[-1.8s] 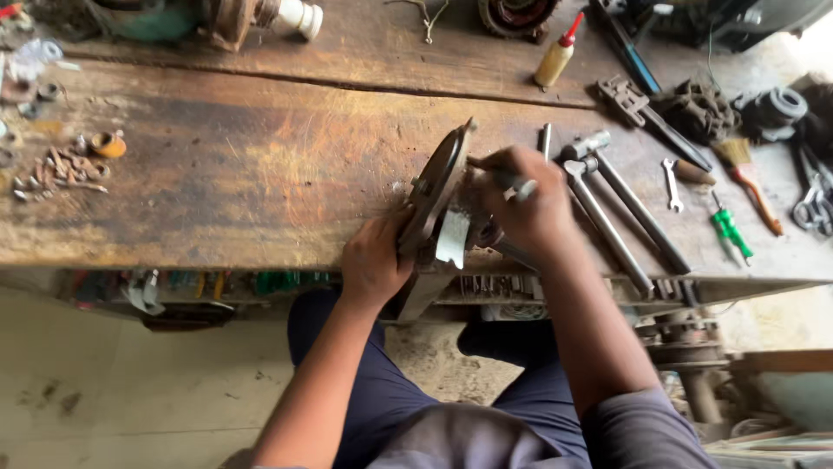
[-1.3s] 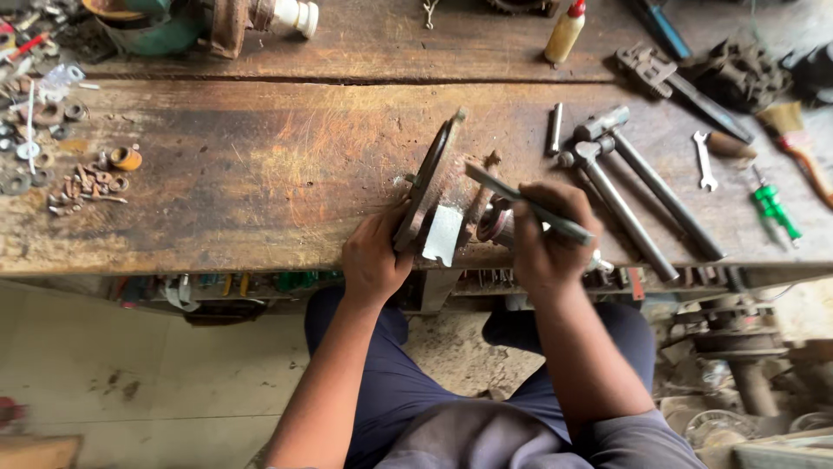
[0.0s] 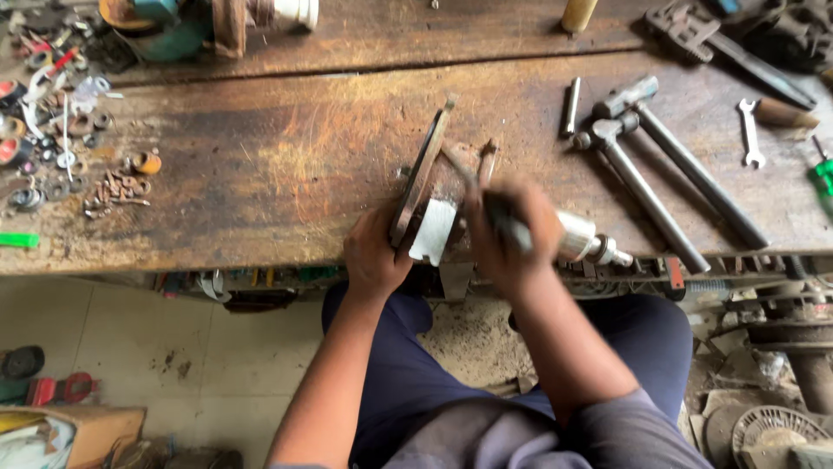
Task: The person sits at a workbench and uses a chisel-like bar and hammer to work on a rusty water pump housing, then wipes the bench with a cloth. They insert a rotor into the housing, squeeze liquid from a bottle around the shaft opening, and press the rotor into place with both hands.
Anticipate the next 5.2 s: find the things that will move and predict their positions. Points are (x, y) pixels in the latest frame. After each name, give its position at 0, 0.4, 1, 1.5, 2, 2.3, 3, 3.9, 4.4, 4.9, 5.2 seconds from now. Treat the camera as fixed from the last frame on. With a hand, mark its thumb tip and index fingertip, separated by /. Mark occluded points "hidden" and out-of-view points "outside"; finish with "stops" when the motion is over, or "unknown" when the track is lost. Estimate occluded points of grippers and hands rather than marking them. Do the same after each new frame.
rusty pump housing with rotor shaft: (446, 189) (452, 191) (461, 202) (471, 198) (474, 199) (473, 196) (478, 193) (480, 185) (476, 192) (472, 190) (467, 180)
steel chisel bar: (488, 198) (594, 153) (517, 172) (520, 164) (523, 148) (537, 151) (595, 171) (577, 130) (532, 103) (519, 104) (565, 101)
left hand: (419, 223)/(403, 200) (420, 226)/(402, 200) (426, 227)/(412, 203) (430, 226)/(420, 199) (421, 234)/(418, 202) (426, 228)/(419, 203) (432, 227)/(420, 199) (429, 223)/(421, 195) (435, 228)/(419, 200) (424, 227)/(416, 196) (434, 230)/(408, 188)
right hand: (477, 179)/(488, 181) (575, 157)/(591, 152) (486, 179)/(503, 149) (509, 177)/(523, 153) (498, 163)/(508, 145) (499, 159)/(510, 149) (540, 172)/(546, 156) (524, 142)/(531, 132) (520, 107)/(525, 101) (510, 124)/(508, 120) (529, 117)/(526, 107)

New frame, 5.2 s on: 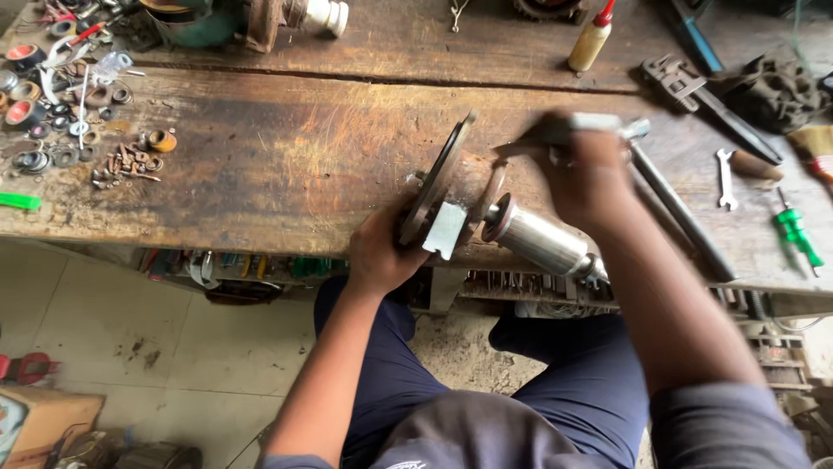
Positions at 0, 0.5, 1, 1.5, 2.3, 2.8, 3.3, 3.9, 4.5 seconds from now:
rusty pump housing with rotor shaft: (469, 193) (475, 181) (467, 174) (461, 178) (477, 179) (481, 177) (485, 177) (499, 166) (490, 174)
steel chisel bar: (566, 130) (661, 264) (646, 274) (653, 282) (566, 116) (571, 135) (592, 132) (616, 170) (607, 297)
left hand: (432, 237)/(412, 194) (462, 203)/(465, 99) (488, 149)/(458, 94) (473, 156)/(443, 74) (491, 155)/(465, 77) (497, 151)/(473, 76) (504, 147)/(480, 75) (533, 132)/(502, 68) (504, 107)/(511, 118)
right hand: (533, 141)/(530, 131) (653, 262)/(657, 248) (634, 273)/(639, 263) (640, 280)/(641, 269) (560, 117)/(564, 111) (543, 147)/(549, 134) (538, 150)/(544, 141) (588, 173)/(603, 157) (610, 290)/(604, 282)

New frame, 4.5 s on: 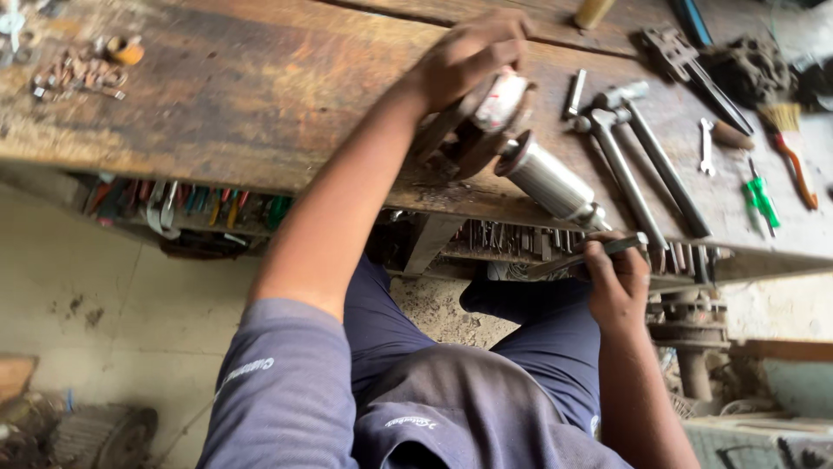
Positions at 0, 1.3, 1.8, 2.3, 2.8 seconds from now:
rusty pump housing with rotor shaft: (488, 128) (389, 119) (334, 100) (310, 86) (256, 92)
steel chisel bar: (588, 254) (578, 318) (582, 310) (588, 310) (605, 298)
left hand: (512, 55)/(513, 71) (472, 113)/(471, 45) outside outside (232, 11)/outside
right hand: (592, 248)/(586, 241) (569, 313)/(569, 311) (570, 307)/(575, 300) (575, 311)/(578, 298) (591, 304)/(595, 294)

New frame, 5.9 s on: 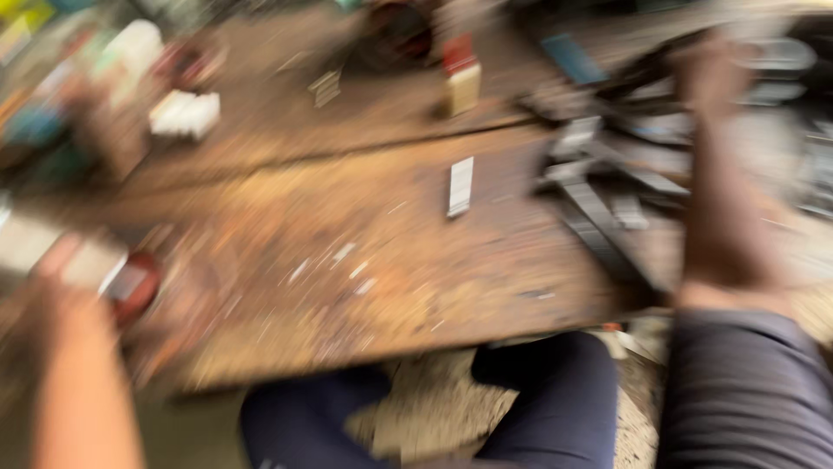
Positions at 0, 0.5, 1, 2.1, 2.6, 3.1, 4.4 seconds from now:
rusty pump housing with rotor shaft: (143, 287) (186, 265) (199, 264) (207, 254) stops
dark dirty cloth: (644, 81) (525, 82) (408, 83) (307, 268) (342, 168) (353, 287) (401, 160)
left hand: (78, 251)/(40, 243) (111, 210)/(51, 195) (146, 211)/(84, 186) (140, 196)/(128, 196) (140, 199)/(79, 183) (148, 187)/(124, 185) (147, 192)/(85, 172)

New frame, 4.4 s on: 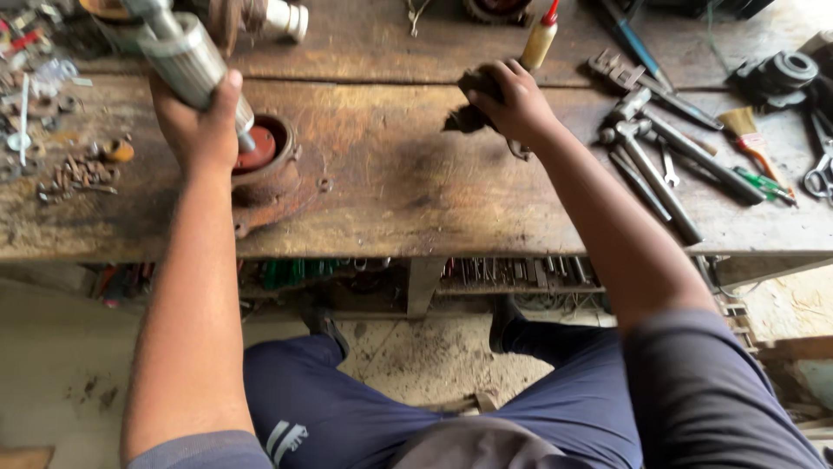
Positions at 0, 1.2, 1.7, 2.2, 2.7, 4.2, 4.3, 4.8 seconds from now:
dark dirty cloth: (476, 98) (519, 220) (514, 118) (394, 182) (431, 275) (619, 234) (605, 191) (347, 250)
left hand: (234, 82)/(177, 50) (222, 91)/(155, 52) (214, 91)/(149, 56) (234, 71)/(178, 43) (236, 69)/(182, 40) (243, 71)/(195, 48) (248, 71)/(196, 44) (239, 73)/(186, 43)
right hand: (463, 93)/(471, 64) (514, 211)/(521, 200) (513, 131)/(526, 99) (402, 201)/(394, 171) (437, 309)/(407, 288) (620, 241)/(607, 223) (590, 193)/(603, 163) (362, 266)/(335, 250)

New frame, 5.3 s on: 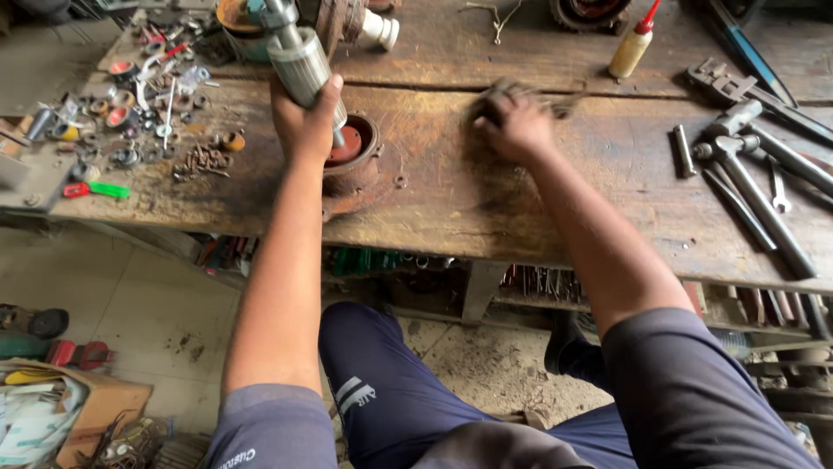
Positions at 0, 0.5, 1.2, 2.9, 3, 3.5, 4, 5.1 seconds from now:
rusty pump housing with rotor shaft: (349, 156) (343, 154) (353, 156) (342, 143) (360, 147) (398, 141) hidden (414, 141)
dark dirty cloth: (501, 107) (595, 216) (512, 269) outside (819, 82) hidden hidden hidden
left hand: (337, 78)/(295, 54) (329, 83)/(284, 57) (351, 86)/(317, 66) (347, 57)/(292, 56) (360, 48)/(324, 54) (401, 29)/(359, 33) unknown
right hand: (469, 120)/(493, 88) (598, 212)/(581, 187) (534, 293)/(523, 297) outside (819, 93)/outside (533, 216)/(525, 184) (452, 214)/(440, 168) (477, 170)/(482, 157)

